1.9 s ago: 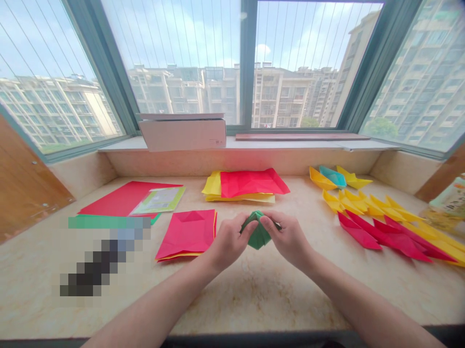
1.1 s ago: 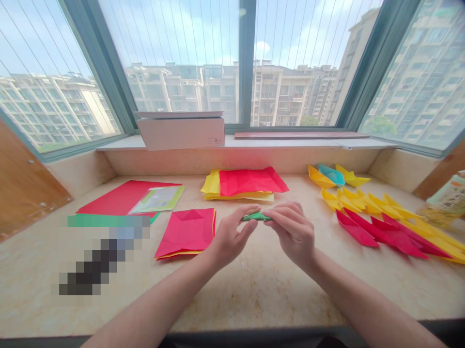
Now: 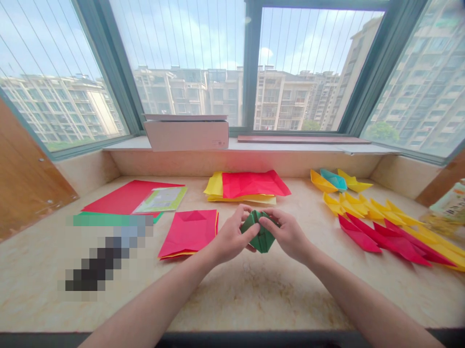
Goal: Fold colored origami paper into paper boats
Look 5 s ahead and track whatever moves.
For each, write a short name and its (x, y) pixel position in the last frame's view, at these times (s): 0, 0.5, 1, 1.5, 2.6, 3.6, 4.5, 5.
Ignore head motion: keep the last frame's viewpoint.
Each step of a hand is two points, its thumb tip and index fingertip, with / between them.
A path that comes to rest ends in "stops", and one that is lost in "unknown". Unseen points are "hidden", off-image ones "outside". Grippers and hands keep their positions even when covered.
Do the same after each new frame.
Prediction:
green origami paper boat: (259, 231) (259, 229) (258, 228) (259, 234) (265, 221) (264, 211) (266, 224) (264, 216)
left hand: (262, 225)/(256, 216) (261, 220)/(257, 212) (260, 219)/(257, 211) (254, 214)/(249, 216) (258, 227)/(239, 213) (249, 215)/(234, 209) (246, 226)/(259, 225) (247, 214)/(248, 207)
right hand: (261, 219)/(255, 216) (265, 213)/(261, 212) (265, 214)/(261, 212) (265, 214)/(258, 218) (302, 205)/(294, 206) (267, 227)/(275, 201) (270, 231)/(260, 211) (270, 213)/(261, 210)

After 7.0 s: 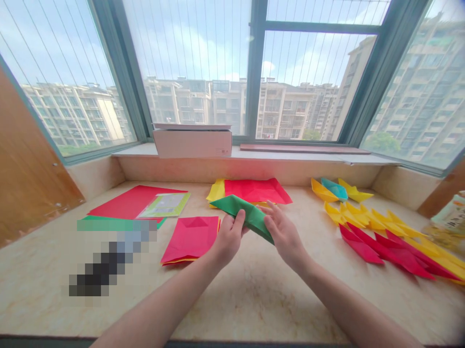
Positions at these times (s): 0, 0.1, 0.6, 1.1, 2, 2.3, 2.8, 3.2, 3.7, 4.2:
green origami paper boat: (246, 215) (245, 215) (248, 220) (250, 226) (256, 235) (258, 234) (259, 239) (255, 244) (252, 242) (253, 235)
left hand: (246, 210)/(250, 211) (246, 211)/(250, 211) (249, 221)/(250, 217) (251, 227)/(255, 227) (262, 249)/(264, 233) unknown
right hand: (265, 218)/(260, 206) (264, 218)/(255, 214) (267, 224)/(259, 222) (272, 227)/(261, 229) (262, 241)/(254, 229) (266, 241)/(256, 229) (270, 245)/(259, 240) (260, 256)/(271, 251) (255, 252)/(267, 256) (252, 245)/(254, 233)

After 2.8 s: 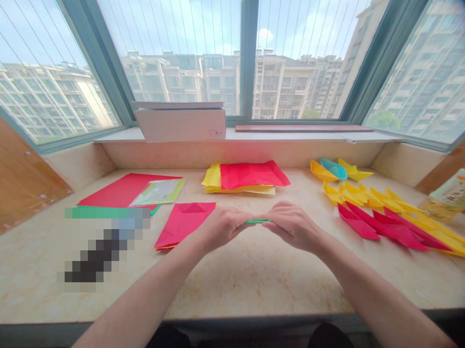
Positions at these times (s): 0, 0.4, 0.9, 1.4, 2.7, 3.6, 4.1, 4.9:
green origami paper boat: (254, 221) (251, 226) (247, 224) (249, 218) (254, 198) (251, 192) (254, 203) (259, 217)
right hand: (265, 227)/(255, 223) (255, 238)/(266, 232) (251, 233)/(263, 236) (248, 227)/(250, 216) (260, 204)/(251, 214) (255, 212)/(250, 206) (264, 203)/(262, 204) (260, 210)/(253, 205)

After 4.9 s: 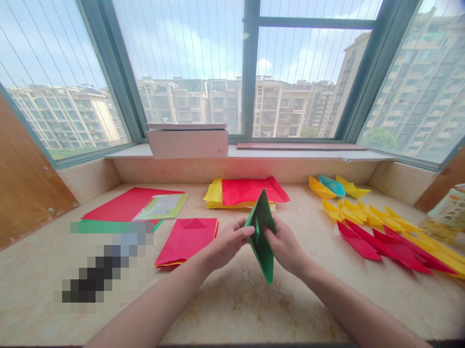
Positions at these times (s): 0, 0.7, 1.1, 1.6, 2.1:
green origami paper boat: (261, 235) (255, 240) stops
right hand: (262, 227)/(255, 222) (259, 234)/(252, 222) (257, 231)/(250, 217) (262, 217)/(248, 217) (264, 220)/(251, 218)

